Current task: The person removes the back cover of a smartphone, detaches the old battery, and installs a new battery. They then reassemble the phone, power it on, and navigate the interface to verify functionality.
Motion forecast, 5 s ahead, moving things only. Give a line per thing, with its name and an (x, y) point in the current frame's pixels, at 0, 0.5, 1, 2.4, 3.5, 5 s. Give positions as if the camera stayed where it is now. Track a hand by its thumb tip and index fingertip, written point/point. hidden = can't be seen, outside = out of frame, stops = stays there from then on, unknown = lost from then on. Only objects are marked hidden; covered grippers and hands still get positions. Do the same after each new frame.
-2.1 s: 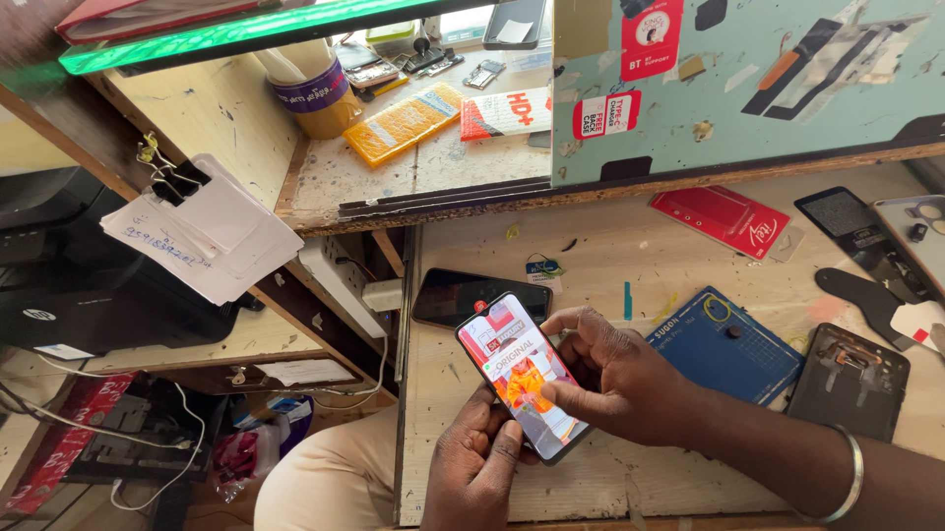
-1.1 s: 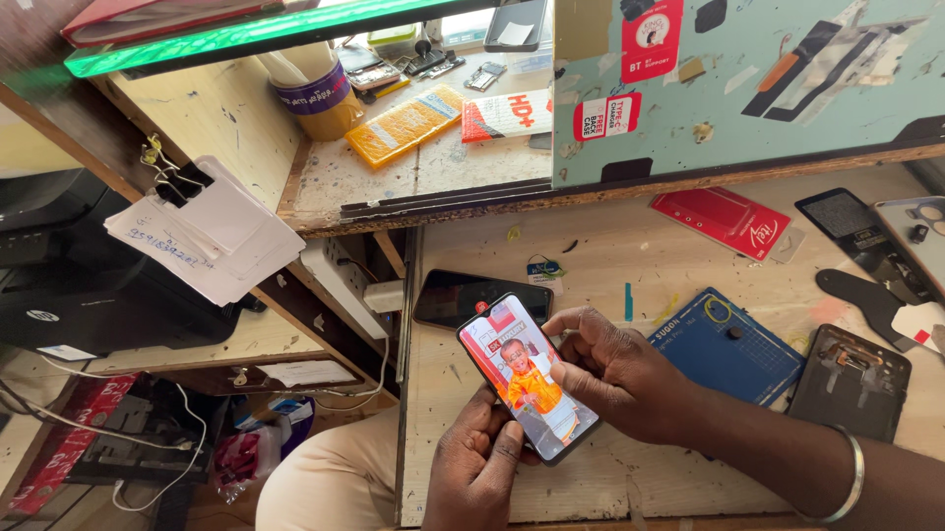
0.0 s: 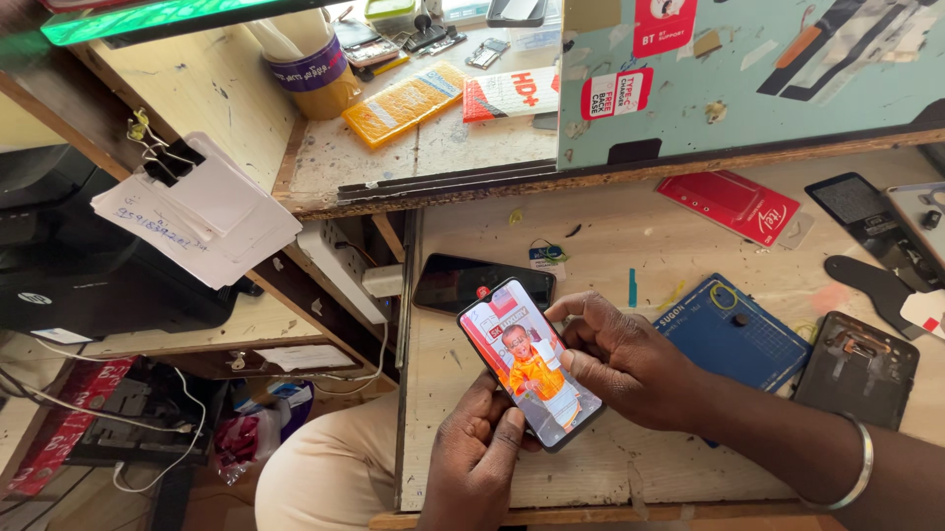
smartphone without back cover: (530, 364) (529, 364) (528, 364) (521, 402) (512, 384) (519, 352)
left hand: (519, 411)/(522, 361) (519, 410)/(522, 361) (513, 409)/(483, 343) (525, 458)/(546, 385) (498, 419)/(479, 345) (518, 436)/(464, 334)
right hand: (563, 358)/(549, 323) (563, 360)/(548, 324) (559, 375)/(542, 323) (563, 404)/(538, 329) (590, 429)/(517, 321) (569, 428)/(519, 333)

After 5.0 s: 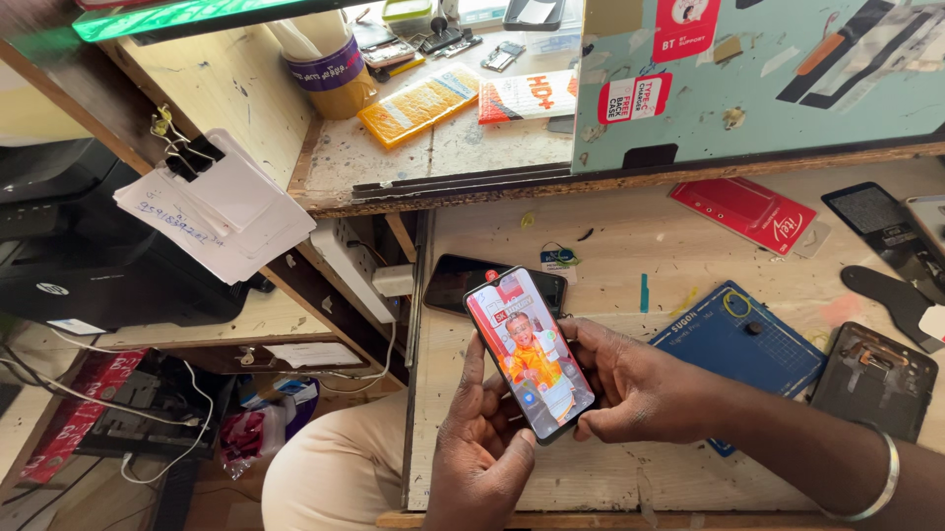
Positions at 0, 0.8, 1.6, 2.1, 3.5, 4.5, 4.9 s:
left hand: (527, 438)/(475, 335) (543, 439)/(464, 338) (545, 443)/(457, 347) (546, 444)/(458, 349) stops
right hand: (580, 432)/(530, 335) (575, 425)/(530, 331) (580, 429)/(531, 337) (579, 421)/(530, 337) (559, 399)/(534, 350) (561, 397)/(532, 345) (579, 441)/(530, 345)

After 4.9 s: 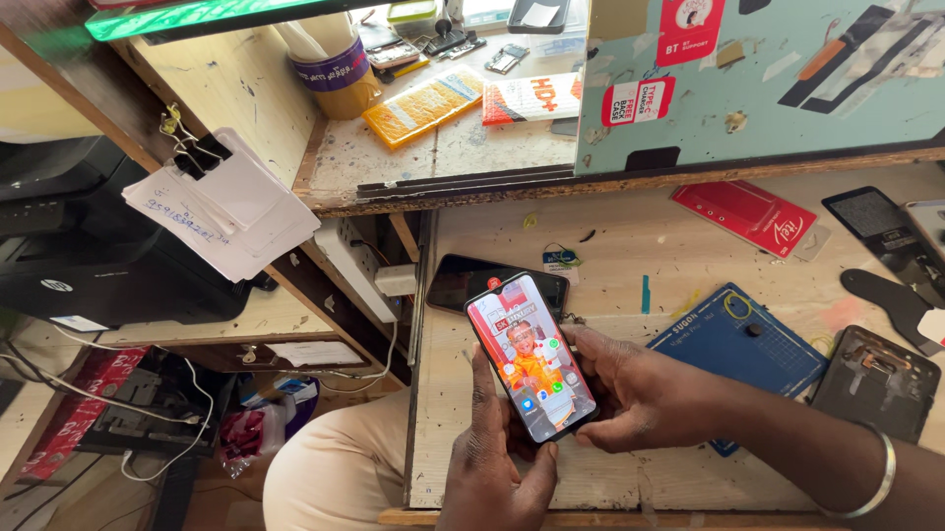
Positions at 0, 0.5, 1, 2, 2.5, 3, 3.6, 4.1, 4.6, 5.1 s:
smartphone without back cover: (532, 357) (529, 356) (532, 360) (529, 357) (527, 357) (529, 359) (546, 363) (559, 368) (568, 371) (555, 366)
left hand: (549, 449)/(465, 347) (549, 450)/(466, 346) (552, 448)/(466, 345) (547, 449)/(461, 343) (544, 445)/(459, 346) (547, 451)/(464, 342) (554, 456)/(482, 346) (554, 460)/(500, 348) (559, 462)/(508, 352) (560, 460)/(497, 353)
right hand: (581, 440)/(532, 345) (585, 437)/(534, 336) (565, 414)/(536, 343) (579, 433)/(542, 320) (583, 433)/(539, 323) (570, 432)/(535, 337) (612, 310)/(563, 333) (600, 313)/(565, 336) (606, 308)/(590, 346) (559, 387)/(557, 315)

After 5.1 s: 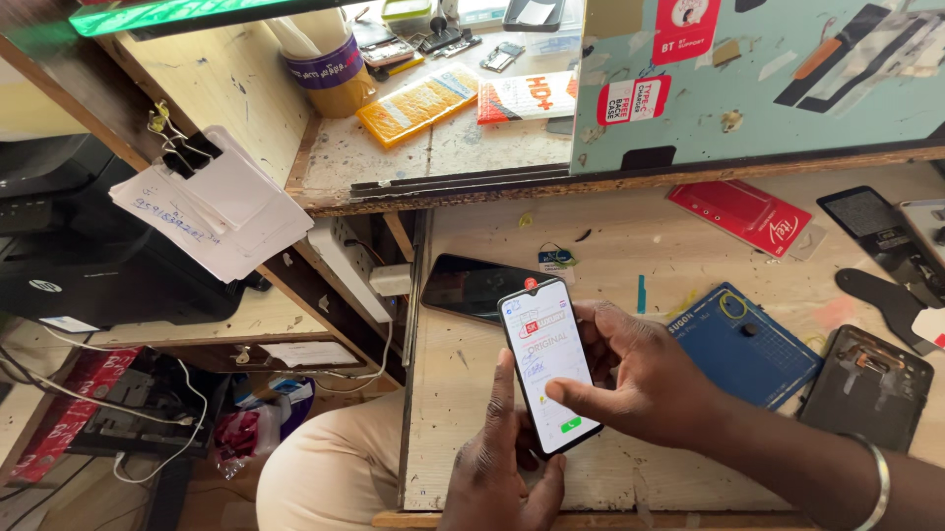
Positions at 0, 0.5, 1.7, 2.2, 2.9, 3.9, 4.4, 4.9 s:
left hand: (556, 461)/(492, 353) (556, 460)/(488, 351) (553, 457)/(482, 354) (556, 460)/(485, 356) (551, 457)/(479, 349) stops
right hand: (554, 388)/(552, 316) (562, 382)/(552, 316) (564, 391)/(547, 306) (552, 411)/(543, 307) (565, 408)/(542, 305) (590, 418)/(544, 300) (585, 415)/(546, 297) (583, 414)/(546, 298)

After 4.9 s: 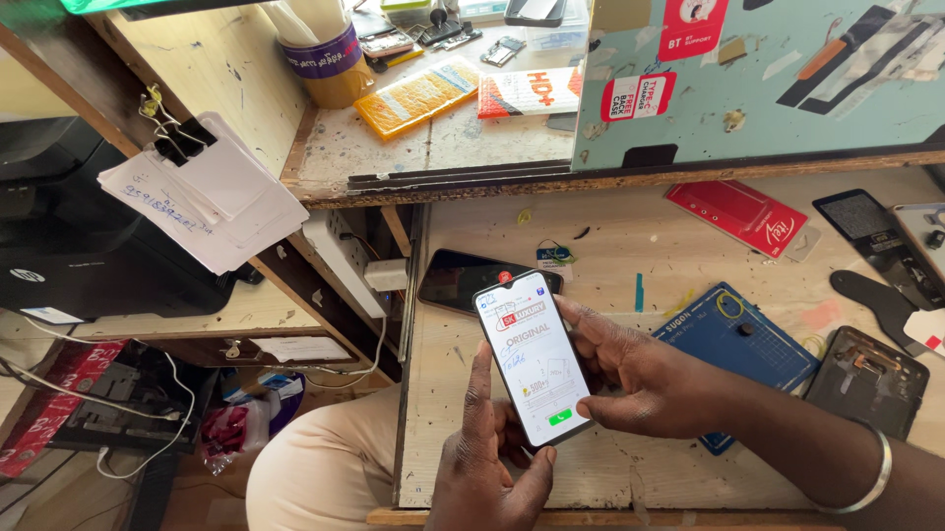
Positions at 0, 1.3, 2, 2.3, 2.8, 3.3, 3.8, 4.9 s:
smartphone without back cover: (533, 360) (537, 358) (536, 358) (536, 359) (535, 359) (576, 376) (549, 363) (567, 372)
left hand: (545, 452)/(474, 342) (550, 452)/(472, 345) (549, 454)/(473, 345) (548, 454)/(473, 346) (548, 458)/(476, 345) (566, 472)/(520, 356) (550, 462)/(489, 346) (555, 468)/(507, 351)
right hand: (582, 412)/(546, 295) (576, 423)/(546, 295) (584, 418)/(544, 295) (580, 416)/(548, 297) (572, 404)/(545, 311) (599, 311)/(597, 348) (569, 385)/(545, 328) (607, 304)/(579, 335)

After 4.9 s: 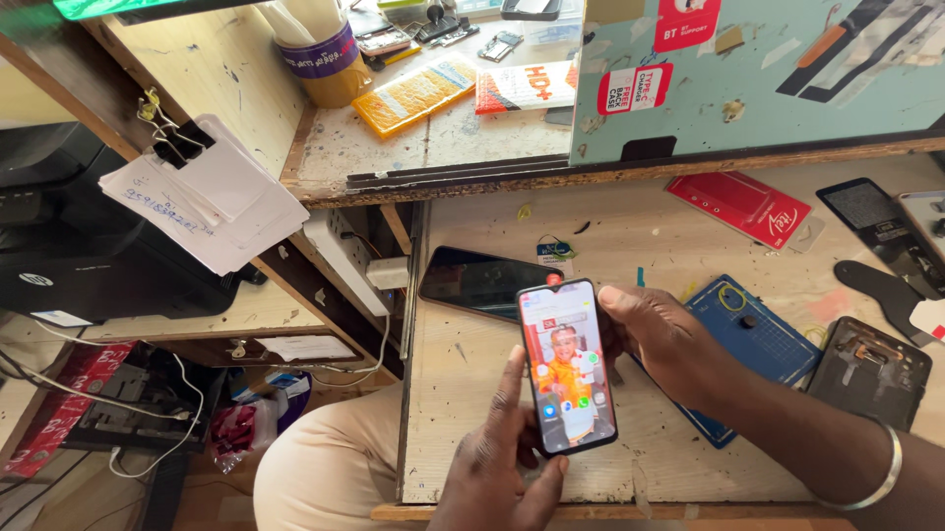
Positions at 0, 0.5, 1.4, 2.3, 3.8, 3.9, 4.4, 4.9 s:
smartphone without back cover: (567, 367) (531, 347) (505, 388) (520, 376) (523, 380) (535, 384) (489, 368) (472, 377)
silver and blue phone battery with yellow edges: hidden hidden (521, 405) (541, 389) (577, 413) stops
left hand: (557, 462)/(507, 347) (539, 437)/(477, 338) (490, 443)/(539, 448) (532, 451)/(530, 402) (519, 460)/(551, 410) (525, 468)/(554, 390) (516, 441)/(505, 375) (529, 450)/(481, 353)
right hand: (607, 298)/(580, 329) (603, 346)/(544, 313) (582, 407)/(535, 341) (568, 395)/(549, 332) (575, 412)/(548, 354) (576, 408)/(559, 362) (570, 408)/(562, 374) (540, 497)/(521, 429)

